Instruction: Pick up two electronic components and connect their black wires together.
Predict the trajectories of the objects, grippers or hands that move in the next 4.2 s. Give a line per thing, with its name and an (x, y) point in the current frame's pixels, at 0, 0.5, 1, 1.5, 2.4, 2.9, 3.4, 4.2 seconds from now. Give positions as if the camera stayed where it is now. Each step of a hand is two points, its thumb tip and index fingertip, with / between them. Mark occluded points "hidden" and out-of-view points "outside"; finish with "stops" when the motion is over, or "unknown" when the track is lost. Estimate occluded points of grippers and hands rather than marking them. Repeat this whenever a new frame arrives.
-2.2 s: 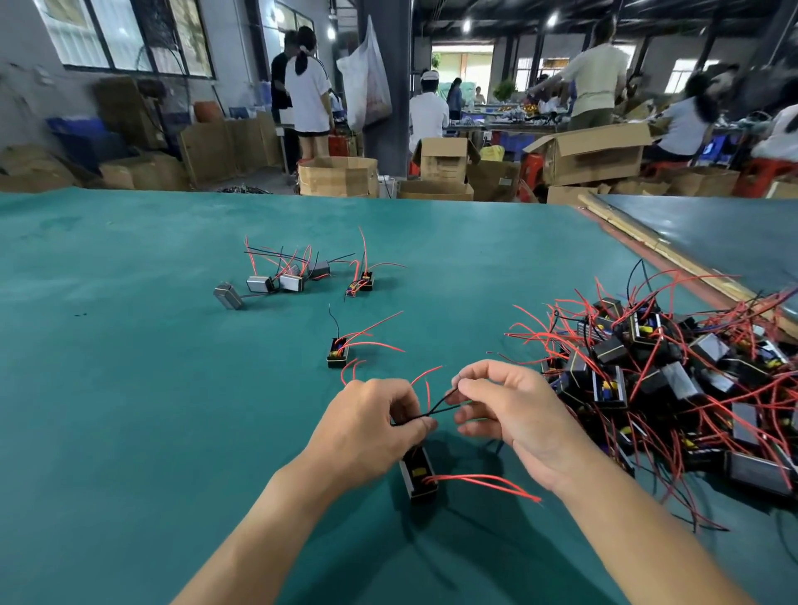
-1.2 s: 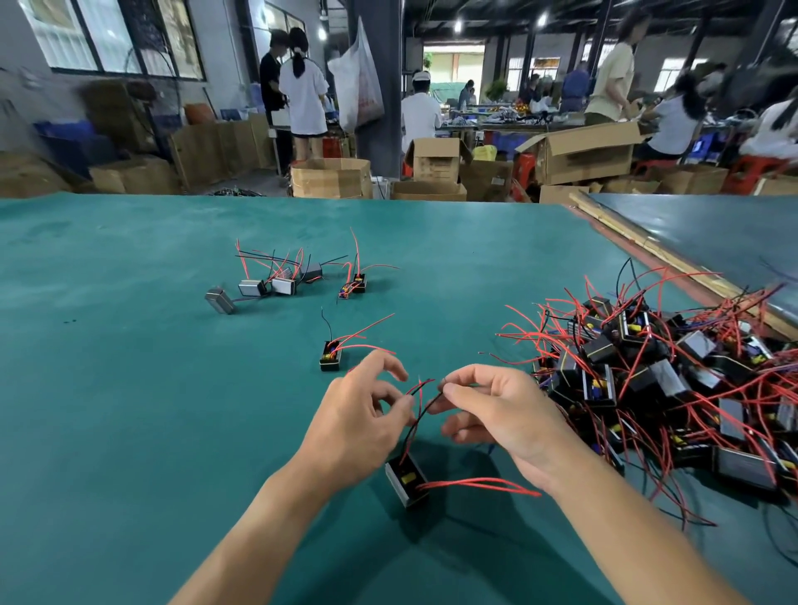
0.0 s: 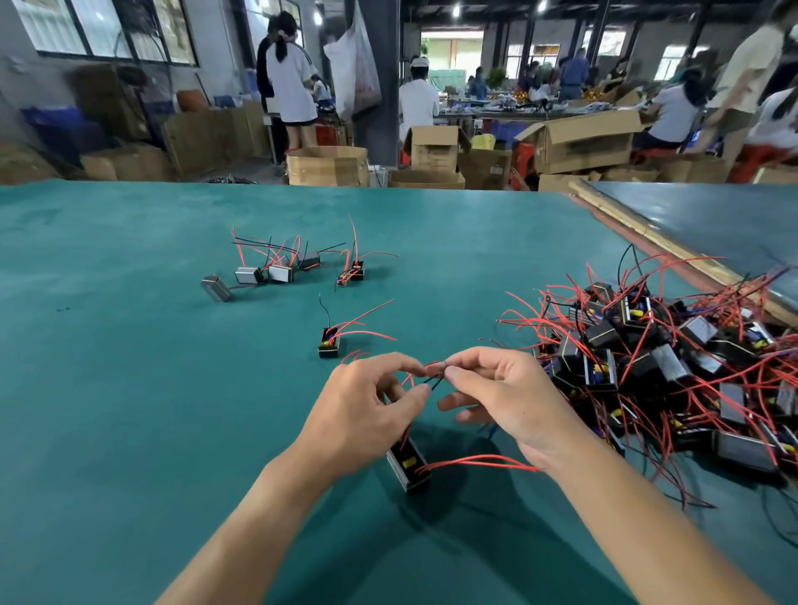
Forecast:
left hand: (425, 386)/(431, 379) (416, 377)/(434, 375) (422, 384)/(437, 382) (416, 375)/(425, 398) (423, 386)/(428, 401) (419, 382)/(423, 406) stops
right hand: (445, 371)/(434, 372) (441, 374)/(431, 373) (441, 371)/(437, 376) (442, 373)/(442, 379) (439, 370)/(441, 380) (438, 373)/(438, 379) (438, 374)/(434, 378) (435, 384)/(425, 378)

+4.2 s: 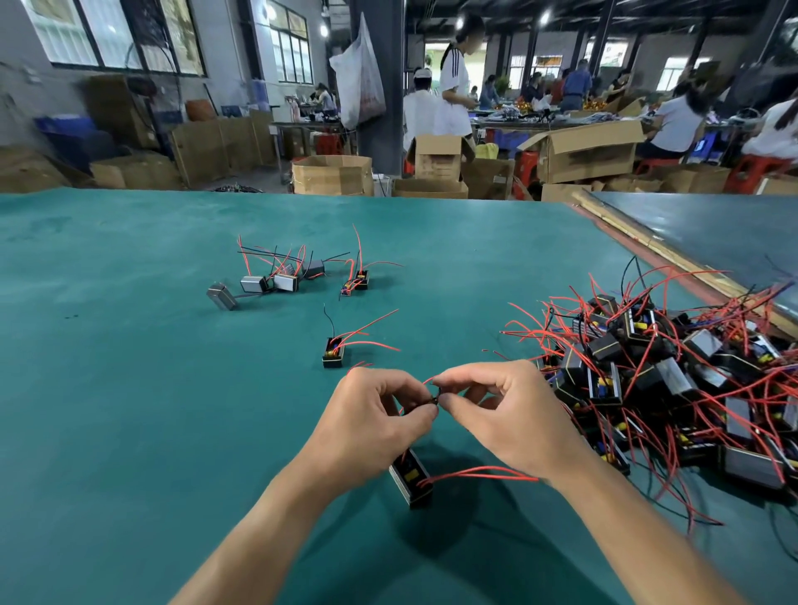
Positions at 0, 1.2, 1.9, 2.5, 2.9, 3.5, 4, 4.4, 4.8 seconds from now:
black electronic module with red and black wires: (411, 479) (410, 480) (403, 481) (393, 484) (392, 485) (390, 488) stops
left hand: (431, 408)/(429, 419) (430, 405)/(433, 415) (431, 402)/(432, 416) (424, 395)/(427, 412) (422, 389)/(425, 409) (430, 407)/(431, 420) (424, 400)/(427, 416) (422, 396)/(422, 415) (431, 411)/(432, 422)
right hand: (440, 396)/(430, 390) (441, 404)/(440, 408) (436, 408)/(440, 417) (437, 408)/(444, 407) (428, 402)/(437, 403) (429, 418)/(452, 428) (438, 399)/(442, 409) (436, 407)/(427, 400) (436, 424)/(442, 433)

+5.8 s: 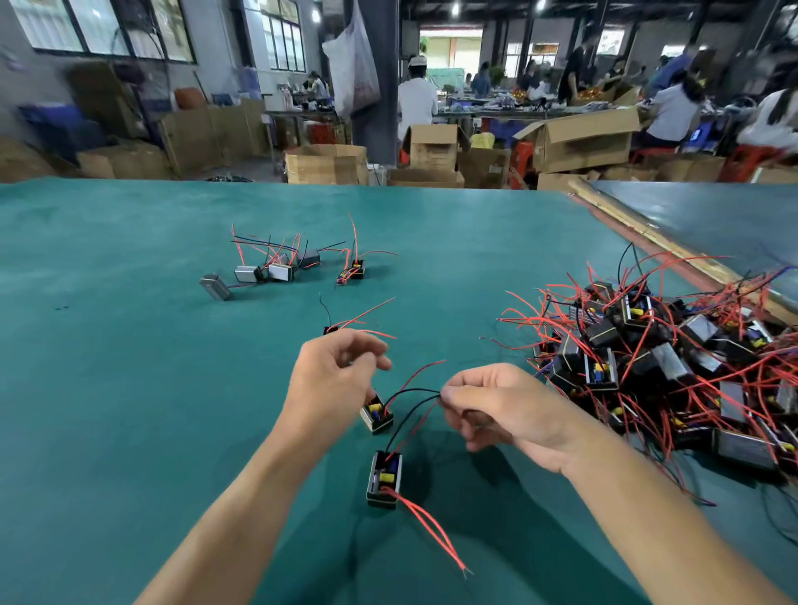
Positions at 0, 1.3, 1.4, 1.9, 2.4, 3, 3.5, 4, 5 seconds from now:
left hand: (363, 360)/(385, 354) (425, 387)/(430, 394) (425, 385)/(427, 393) (418, 387)/(427, 399) (417, 381)/(426, 392) (427, 398)/(429, 413) (415, 388)/(421, 404) (421, 393)/(430, 406) (424, 395)/(431, 407)
right hand: (435, 394)/(443, 407) (438, 383)/(443, 402) (439, 383)/(443, 398) (440, 380)/(440, 385) (435, 379)/(429, 382) (435, 398)/(446, 417) (434, 386)/(439, 400) (437, 392)/(449, 412) (435, 404)/(443, 416)

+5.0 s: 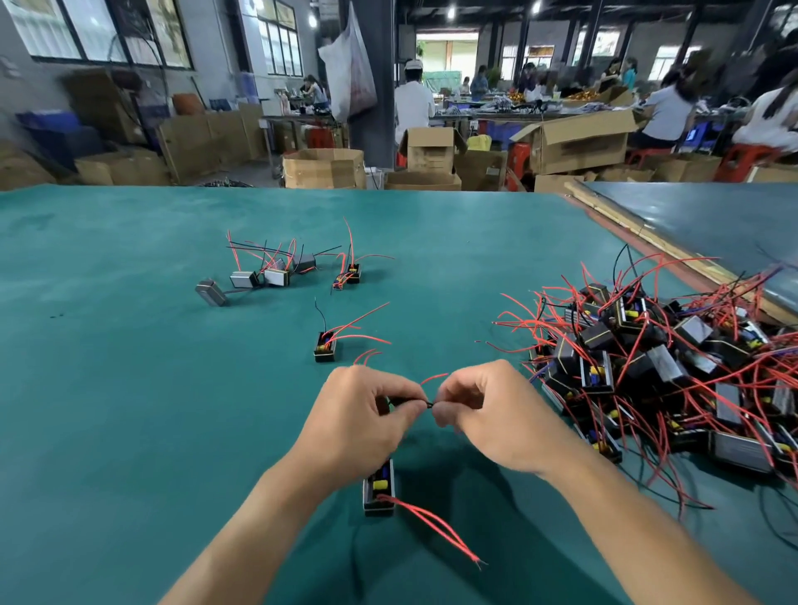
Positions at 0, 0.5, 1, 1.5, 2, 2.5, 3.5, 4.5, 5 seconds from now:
black electronic module with red and black wires: (378, 486) (377, 491) (387, 474) (388, 470) (390, 469) (393, 467) (399, 477) stops
black electronic module with red and black wires: hidden hidden hidden hidden hidden (391, 426) (384, 452) (392, 445) (395, 447)
left hand: (419, 401)/(426, 413) (429, 406)/(429, 416) (411, 385)/(415, 399) (405, 374)/(405, 394) (412, 382)/(393, 394) (411, 368)/(400, 381) (427, 400)/(421, 413) (404, 391)/(419, 392) (424, 394)/(424, 404)
right hand: (430, 410)/(439, 422) (434, 416)/(445, 429) (445, 385)/(446, 397) (425, 386)/(416, 393) (429, 384)/(428, 399) (439, 382)/(435, 399) (432, 383)/(432, 378) (441, 385)/(435, 398) (433, 379)/(432, 389)

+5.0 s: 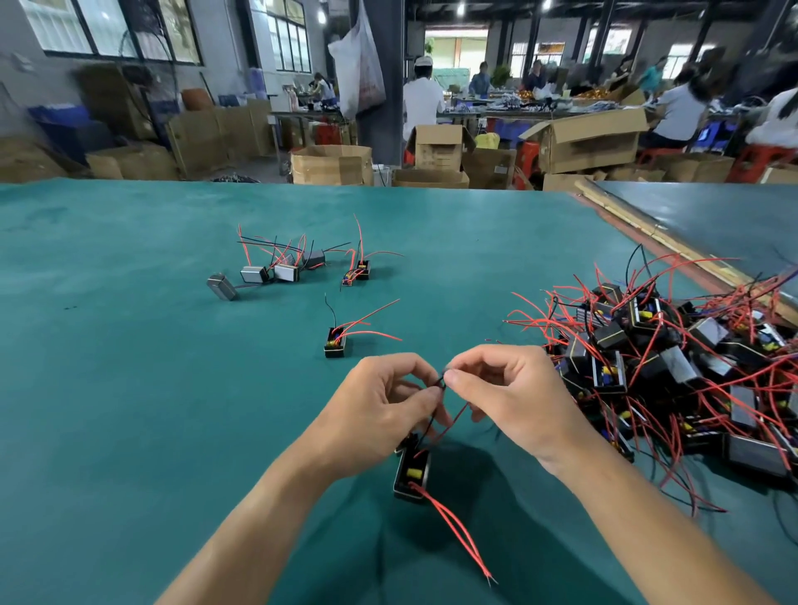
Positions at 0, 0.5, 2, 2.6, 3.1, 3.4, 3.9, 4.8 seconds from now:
black electronic module with red and black wires: (413, 474) (413, 474) (405, 472) (396, 471) (392, 473) stops
black electronic module with red and black wires: (407, 443) (410, 443) hidden hidden hidden hidden hidden (388, 448)
left hand: (435, 391)/(435, 401) (443, 397)/(444, 411) (439, 392)/(433, 403) (424, 379)/(422, 388) (429, 380)/(436, 385) (432, 382)/(425, 397) (432, 397)/(436, 413) (424, 388)/(431, 408)
right hand: (444, 376)/(444, 386) (451, 387)/(459, 394) (449, 387)/(450, 396) (456, 383)/(458, 392) (448, 384)/(449, 392) (446, 385)/(445, 391) stops

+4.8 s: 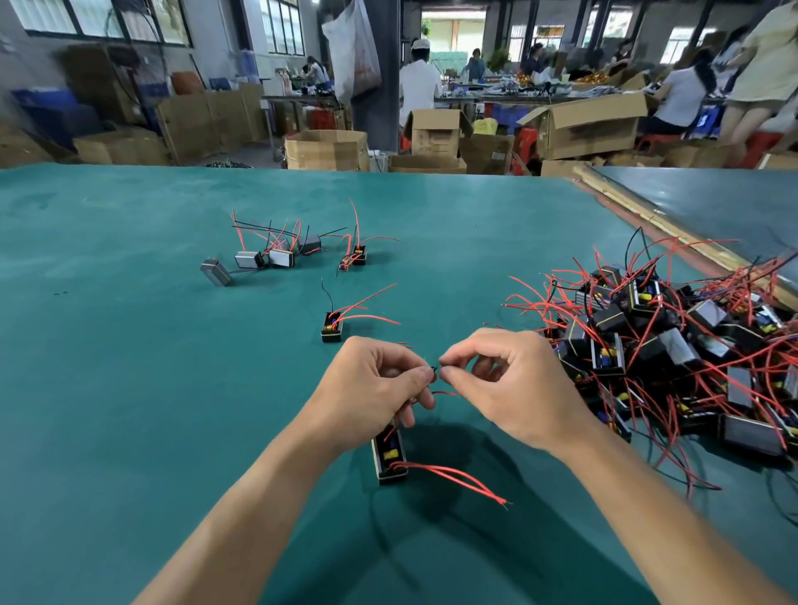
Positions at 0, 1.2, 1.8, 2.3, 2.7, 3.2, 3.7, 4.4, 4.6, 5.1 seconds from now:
black electronic module with red and black wires: (389, 455) (384, 466) (383, 464) (384, 464) (385, 465) (389, 464) (385, 471) (397, 460) stops
left hand: (423, 371)/(430, 391) (430, 384)/(438, 403) (425, 382)/(433, 397) (424, 378)/(431, 397) (426, 374)/(438, 392) (428, 369)/(437, 389) (428, 381)/(433, 398) (415, 347)/(409, 362) (414, 345)/(412, 358) (410, 357)/(421, 365)
right hand: (441, 371)/(440, 372) (435, 378)/(444, 374) (441, 384)/(439, 391) (438, 379)/(442, 387) (431, 378)/(444, 394) (435, 376)/(445, 388) (439, 381)/(448, 392) (441, 406)/(449, 416) (419, 424)/(419, 403) (432, 373)/(431, 378)

